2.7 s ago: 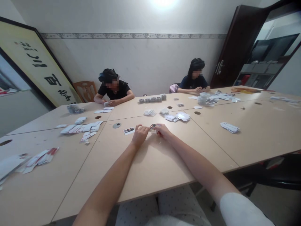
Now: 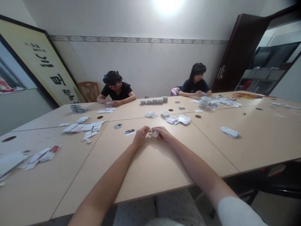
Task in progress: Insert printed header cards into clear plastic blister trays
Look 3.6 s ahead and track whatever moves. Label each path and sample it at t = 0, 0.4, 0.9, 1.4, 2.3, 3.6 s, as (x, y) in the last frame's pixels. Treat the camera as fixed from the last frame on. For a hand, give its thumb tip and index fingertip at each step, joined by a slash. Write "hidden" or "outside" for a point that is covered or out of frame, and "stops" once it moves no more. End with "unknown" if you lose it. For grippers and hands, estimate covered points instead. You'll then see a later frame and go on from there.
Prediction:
clear plastic blister tray with printed header: (153, 132) (154, 129) (151, 130) stops
left hand: (149, 130)/(150, 130) (146, 126)/(146, 129) (147, 127)/(146, 131) (147, 128)/(146, 131) (147, 128)/(146, 131) (146, 127)/(143, 125)
right hand: (154, 130)/(153, 130) (153, 128)/(157, 126) (151, 132)/(153, 129) stops

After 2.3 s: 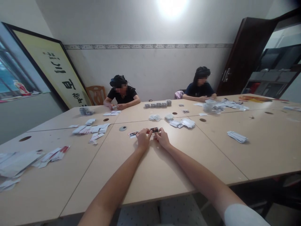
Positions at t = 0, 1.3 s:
left hand: (152, 131)/(151, 134) (151, 130)/(148, 128)

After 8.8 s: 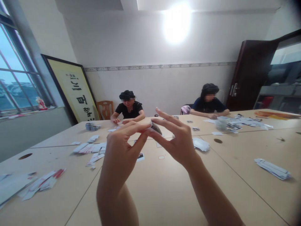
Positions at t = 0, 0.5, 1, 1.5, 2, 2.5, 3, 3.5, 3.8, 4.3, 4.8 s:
black printed header label: (156, 128) (161, 132) (163, 134) (165, 126) (164, 126) (165, 127) (164, 124) (164, 122) (162, 122) (164, 125) (165, 122)
white backing paper with black outline: (156, 128) (162, 134) (164, 136) (165, 125) (164, 126) (165, 127) (164, 123) (164, 121) (162, 121) (164, 126) (164, 124)
left hand: (149, 130)/(153, 127) (159, 130)/(162, 130) (161, 131)/(166, 133) (165, 129)/(169, 133) (164, 130)/(168, 131) (164, 130)/(168, 130) (165, 130)/(170, 131) (166, 127)/(169, 127) (165, 126)/(167, 128) (164, 123)/(166, 126) (163, 122)/(165, 125)
right hand: (151, 132)/(149, 123) (164, 129)/(161, 131) (166, 130)/(163, 134) (167, 129)/(164, 130) (166, 130)/(164, 130) (168, 131)/(164, 130) (167, 128)/(165, 129) (167, 127)/(164, 125) (165, 126)/(165, 125) (168, 125)/(165, 125) (167, 124)/(164, 124)

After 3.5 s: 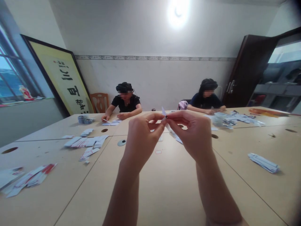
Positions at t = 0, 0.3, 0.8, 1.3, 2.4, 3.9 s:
white backing paper with black outline: (164, 114) (162, 114) (165, 120) (165, 117) hidden (155, 115)
left hand: (167, 121)/(170, 121) (166, 119)/(168, 122) (164, 116)/(167, 120) (163, 116)/(165, 119) (164, 118)/(168, 121) (146, 114)/(147, 117)

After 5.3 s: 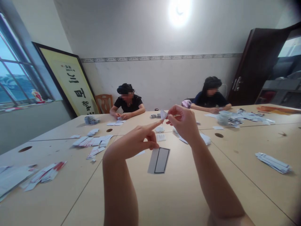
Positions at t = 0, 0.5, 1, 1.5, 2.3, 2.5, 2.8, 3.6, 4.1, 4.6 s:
black printed header label: (164, 115) (163, 114) (161, 116) (163, 115) (164, 113) (162, 115) (159, 110) (160, 109) (152, 95) (153, 89)
white backing paper with black outline: (159, 161) (160, 161) (161, 160) (162, 162) (162, 160) (161, 158) (159, 158) (160, 157) (160, 143) (169, 123)
left hand: (157, 144)/(165, 120) (160, 145)/(163, 119) (159, 144)/(163, 121) (160, 145)/(161, 117) (159, 143)/(164, 116) (157, 142)/(162, 116) (156, 143)/(160, 115) (157, 141)/(160, 114) (157, 128)/(152, 101) (160, 120)/(151, 94)
right hand: (169, 116)/(169, 117) (168, 117)/(166, 117) (162, 118)/(159, 116) (165, 113)/(160, 115) (166, 113)/(160, 115) (164, 119)/(158, 117) (165, 124)/(159, 107) (168, 120)/(165, 117) (164, 140)/(163, 130) (174, 117)/(176, 116)

